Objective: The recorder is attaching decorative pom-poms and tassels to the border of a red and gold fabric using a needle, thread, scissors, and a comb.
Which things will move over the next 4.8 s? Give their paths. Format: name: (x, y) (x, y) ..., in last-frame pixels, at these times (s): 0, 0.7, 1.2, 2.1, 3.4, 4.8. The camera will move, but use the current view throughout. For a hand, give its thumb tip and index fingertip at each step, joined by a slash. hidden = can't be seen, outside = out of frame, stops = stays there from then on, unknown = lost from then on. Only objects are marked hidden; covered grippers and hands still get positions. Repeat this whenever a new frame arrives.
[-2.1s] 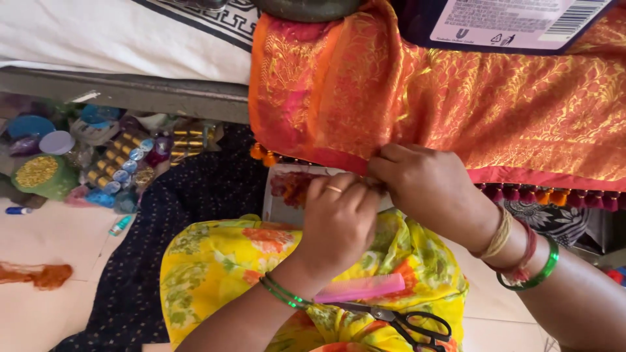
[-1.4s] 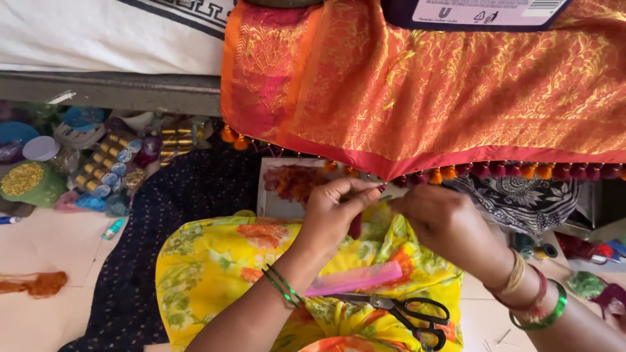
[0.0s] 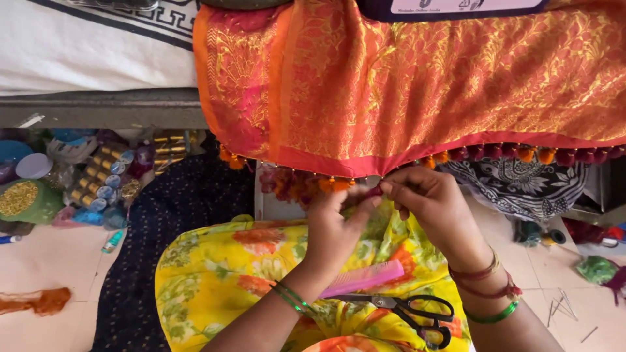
red and gold fabric: (401, 90) (388, 89) (385, 89) (382, 89) (393, 90) (383, 90)
maroon thread bundle: (370, 195) (369, 193) hidden hidden (378, 217) hidden
left hand: (377, 199)/(369, 192) (366, 195)/(360, 194) (381, 202)/(380, 195) (374, 196)/(372, 194) (363, 192)/(370, 183) (373, 193)/(370, 192)
right hand: (387, 189)/(381, 188) (381, 192)/(380, 187) (396, 205)/(394, 199) (393, 192)/(387, 184) (400, 190)/(401, 183) (387, 187)/(388, 170)

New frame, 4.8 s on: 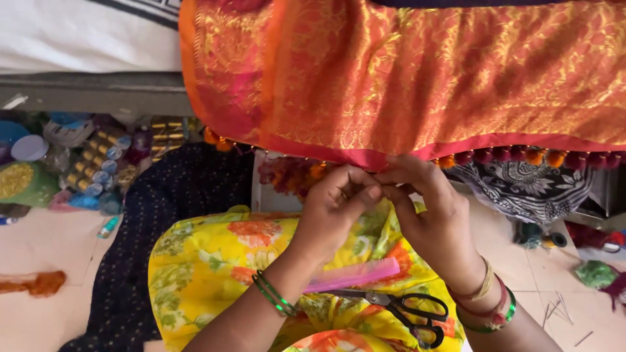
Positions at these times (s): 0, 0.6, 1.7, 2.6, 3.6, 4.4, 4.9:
red and gold fabric: (393, 83) (380, 82) (417, 85) (386, 85) (379, 94) (387, 84) (389, 82)
black-handled scissors: (385, 300) (385, 300) (385, 300) (384, 302) (453, 289) (481, 246) (434, 206)
maroon thread bundle: hidden hidden (385, 208) (368, 189) (357, 182) (360, 178) (362, 176)
left hand: (378, 191)/(375, 189) (370, 195)/(370, 182) (380, 189)/(371, 190) (364, 202)/(362, 202) (347, 189)/(346, 195) (368, 163)/(364, 153) (364, 184)/(371, 180)
right hand: (393, 186)/(396, 168) (390, 191)/(381, 179) (425, 198)/(426, 196) (394, 296)/(387, 280) (462, 344)/(468, 323) (490, 299)/(510, 273) (453, 259)/(471, 211)

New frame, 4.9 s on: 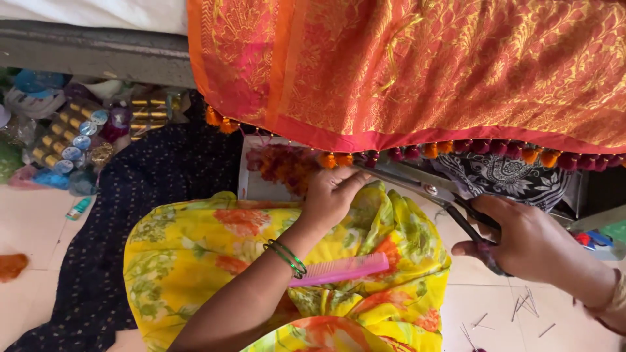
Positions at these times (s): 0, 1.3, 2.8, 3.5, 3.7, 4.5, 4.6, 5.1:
black-handled scissors: (442, 196) (393, 261) stops
maroon thread bundle: (364, 166) (362, 231) (457, 222) (385, 211) (395, 206) (399, 196) (399, 195) hidden
left hand: (365, 174)/(372, 170) (358, 203)/(371, 205) (379, 173)/(371, 144) (369, 181)/(366, 174) (384, 196)/(383, 189) (387, 201)/(384, 197) (387, 201)/(382, 197) (388, 201)/(376, 199)
right hand: (451, 252)/(470, 205) (368, 265)/(363, 259) (470, 203)/(470, 199) (414, 202)/(415, 192) (420, 203)/(408, 191) (420, 189)/(409, 180) stops

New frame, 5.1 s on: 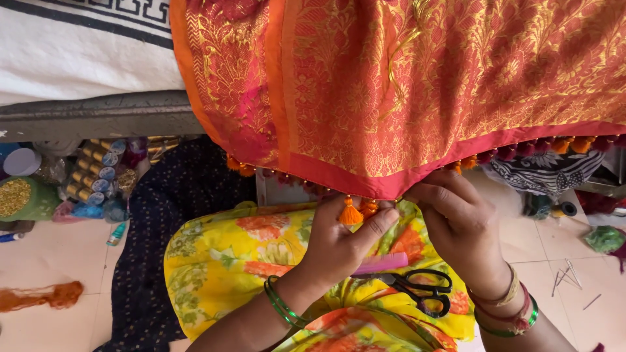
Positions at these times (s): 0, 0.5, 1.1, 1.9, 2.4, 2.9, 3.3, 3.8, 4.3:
red and gold fabric: (395, 88) (395, 89) (393, 90) (392, 90) (389, 90) (388, 92) (389, 92) (390, 93) (382, 95)
left hand: (391, 214)/(379, 212) (390, 215)/(380, 213) (393, 219)/(373, 219) (391, 225)/(369, 224) (389, 223)/(367, 222) (389, 223)/(372, 221) (391, 223)/(381, 219) (389, 230)/(381, 221) (397, 280)/(367, 275)
right hand: (427, 199)/(413, 191) (425, 200)/(410, 193) (422, 203)/(409, 194) (421, 211)/(410, 200) (417, 208)/(409, 199) (419, 209)/(408, 200) (415, 208)/(410, 203) (404, 225)/(396, 215) (429, 208)/(427, 197)

